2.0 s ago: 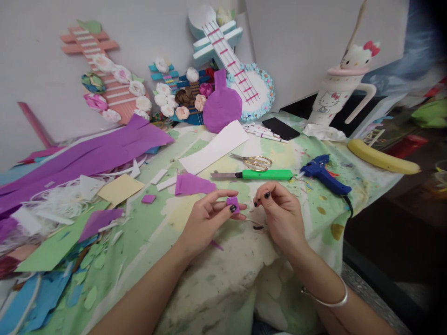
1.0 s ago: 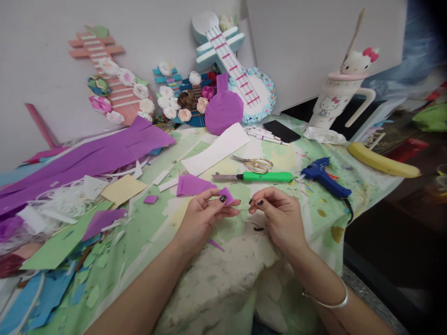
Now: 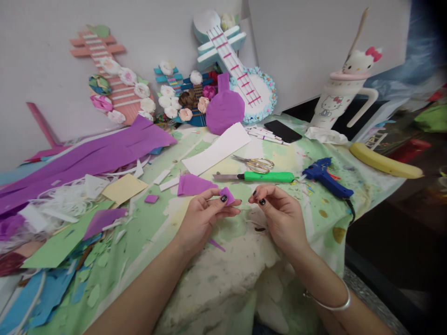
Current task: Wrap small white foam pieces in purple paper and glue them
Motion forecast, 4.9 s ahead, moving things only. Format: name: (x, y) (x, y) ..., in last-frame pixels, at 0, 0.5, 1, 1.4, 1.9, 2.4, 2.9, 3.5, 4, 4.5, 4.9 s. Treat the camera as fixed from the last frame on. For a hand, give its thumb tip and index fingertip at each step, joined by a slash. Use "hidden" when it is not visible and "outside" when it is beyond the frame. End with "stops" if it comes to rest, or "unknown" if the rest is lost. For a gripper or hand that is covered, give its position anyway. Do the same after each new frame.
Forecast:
small purple-wrapped foam piece: (227, 196) (226, 195) (232, 199) (222, 195) (173, 188) (151, 196) (142, 195) hidden hidden hidden (136, 202)
tapered piece of purple paper: (194, 185) (194, 185) (194, 185) (194, 185) (194, 185) (194, 185) (194, 185) (181, 185) (172, 186) (179, 262) (244, 281)
left hand: (231, 197)/(225, 194) (231, 197)/(227, 195) (235, 201)/(233, 199) (227, 195)/(221, 194) (179, 193)/(175, 193) (151, 200)/(156, 194) (148, 198)/(152, 191) (168, 178)/(171, 180) (167, 187)/(157, 173) (183, 234)/(174, 205) (229, 240)/(228, 219)
right hand: (258, 198)/(259, 201) (243, 205)/(241, 204) (244, 210)/(242, 216) (272, 198)/(274, 208) (275, 190)/(282, 215) (257, 203)/(255, 198) (257, 202)/(256, 211) (265, 218)/(269, 228) (253, 209)/(242, 202) (258, 206)/(255, 213) (253, 244)/(242, 227)

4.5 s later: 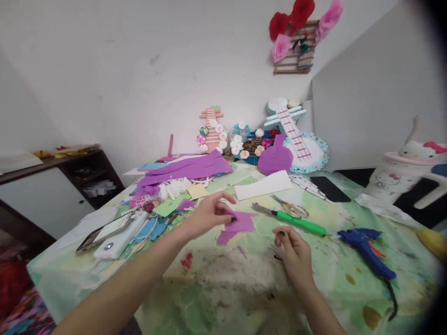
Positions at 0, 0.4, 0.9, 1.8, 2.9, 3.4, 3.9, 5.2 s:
tapered piece of purple paper: (236, 225) (257, 264) (283, 261) (286, 257) (273, 250) (239, 229) (249, 219) (249, 219)
small white foam piece: (222, 198) (222, 198) (222, 198) (222, 198) (222, 198) (223, 198) (239, 205) (260, 200)
left hand: (236, 221)/(234, 206) (254, 243)/(257, 231) (205, 247)/(207, 229) (243, 250)/(242, 253) (207, 199)/(209, 198) (221, 200)/(220, 200) (239, 211)/(235, 206) (244, 213)/(239, 210)
right hand: (279, 232)/(276, 237) (268, 248)/(264, 240) (292, 248)/(294, 248) (301, 247)/(306, 248) (286, 236)/(287, 233) (252, 218)/(253, 220) (264, 204)/(261, 208) (262, 196)/(260, 193)

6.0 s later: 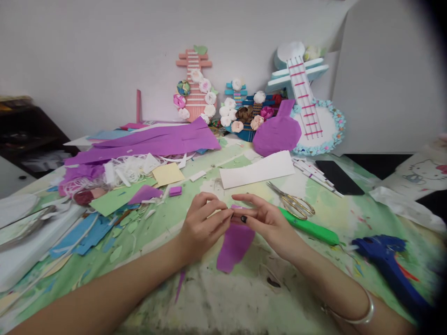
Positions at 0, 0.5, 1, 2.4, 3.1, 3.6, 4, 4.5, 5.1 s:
tapered piece of purple paper: (235, 245) (235, 245) (235, 245) (235, 245) (235, 245) (239, 242) (236, 218) (219, 213) (218, 222)
small white foam piece: (236, 213) (235, 217) (235, 213) (243, 219) (241, 218) (251, 204) (242, 205) (229, 219) (206, 201)
left hand: (227, 215)/(235, 215) (227, 215)/(231, 216) (217, 206)/(222, 208) (234, 219)/(235, 209) (243, 298)/(247, 302) (233, 213)/(235, 205) (218, 205)/(218, 206) (205, 210)/(206, 203) (198, 214)/(199, 210)
right hand: (241, 217)/(235, 198) (245, 225)/(236, 196) (253, 219)/(243, 191) (242, 223)/(236, 209) (241, 222)/(241, 212) (250, 207)/(253, 199) (244, 214)/(243, 203) (234, 226)/(230, 223) (215, 204)/(211, 199)

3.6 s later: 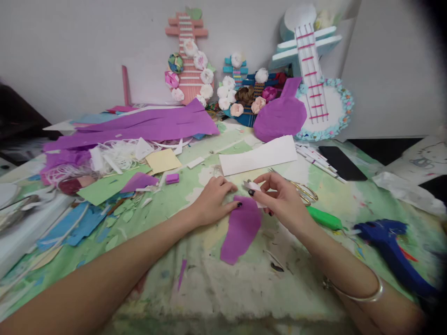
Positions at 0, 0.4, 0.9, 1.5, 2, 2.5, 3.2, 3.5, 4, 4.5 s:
tapered piece of purple paper: (242, 229) (239, 205) (221, 200) (217, 209) (216, 209) (215, 207) (213, 208) (222, 210) stops
small white foam piece: (255, 190) (246, 191) (232, 207) (209, 188) (209, 196) (210, 195) (206, 197) (212, 190) (212, 185) (204, 168)
green utility knife: (316, 215) (316, 215) (316, 215) (316, 215) (316, 215) (316, 215) (316, 215) (316, 215) (283, 200) (292, 181)
left hand: (235, 200)/(236, 192) (219, 192)/(218, 193) (205, 197)/(206, 190) (198, 201)/(198, 198) (196, 200)/(199, 197) (199, 202)/(199, 196) (197, 204)/(200, 196) (209, 195)/(203, 191) (207, 192)/(203, 188) (206, 171)/(201, 170)
right hand: (253, 193)/(256, 185) (248, 200)/(246, 190) (236, 213)/(232, 210) (216, 191)/(212, 186) (223, 191)/(207, 186) (221, 192)/(208, 189) (216, 190)/(203, 194) (237, 176)/(221, 173) (286, 207)/(286, 199) (286, 181)/(288, 180)

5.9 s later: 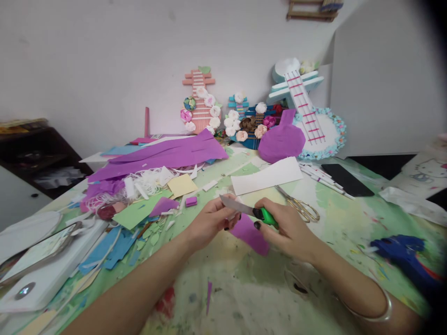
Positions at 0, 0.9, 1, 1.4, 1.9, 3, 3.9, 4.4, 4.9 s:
small white foam piece: (233, 203) (242, 207) (242, 207) (242, 206) (242, 205) (242, 207) (245, 212) (244, 212) (242, 210)
left hand: (241, 206)/(237, 214) (248, 216)/(242, 218) (248, 216)/(242, 219) (247, 216)/(241, 219) (246, 214)/(240, 218) (244, 212)/(238, 218) (249, 216)/(241, 225) (246, 216)/(239, 225) (244, 214)/(237, 221)
right hand: (258, 224)/(258, 219) (254, 221)/(263, 226) (253, 221)/(263, 226) (253, 220)/(265, 226) stops

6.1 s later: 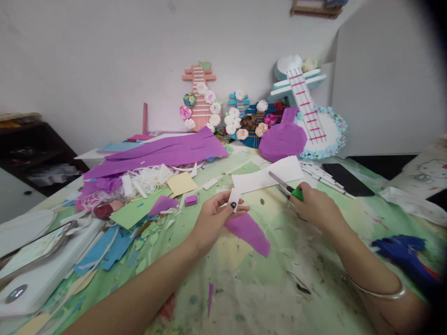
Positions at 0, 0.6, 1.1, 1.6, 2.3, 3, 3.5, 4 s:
tapered piece of purple paper: (249, 232) (249, 232) (249, 232) (247, 232) (235, 232) stops
small white foam piece: (235, 199) (240, 202) (246, 221) (243, 221) (230, 213) (225, 217) stops
green utility knife: (295, 193) (296, 197) (307, 209) stops
left hand: (242, 201)/(242, 199) (244, 204)/(243, 198) (247, 216)/(245, 217) (229, 212)/(227, 209) (215, 215)/(218, 217) (216, 218)/(218, 217) (217, 218)/(218, 217) (220, 219)/(218, 217)
right hand: (293, 198)/(298, 197) (298, 198)/(297, 194) (252, 218)/(240, 213) (252, 223)/(242, 220) (236, 211)/(226, 212) (237, 214)/(218, 216) (232, 216)/(219, 217) (231, 217)/(220, 217)

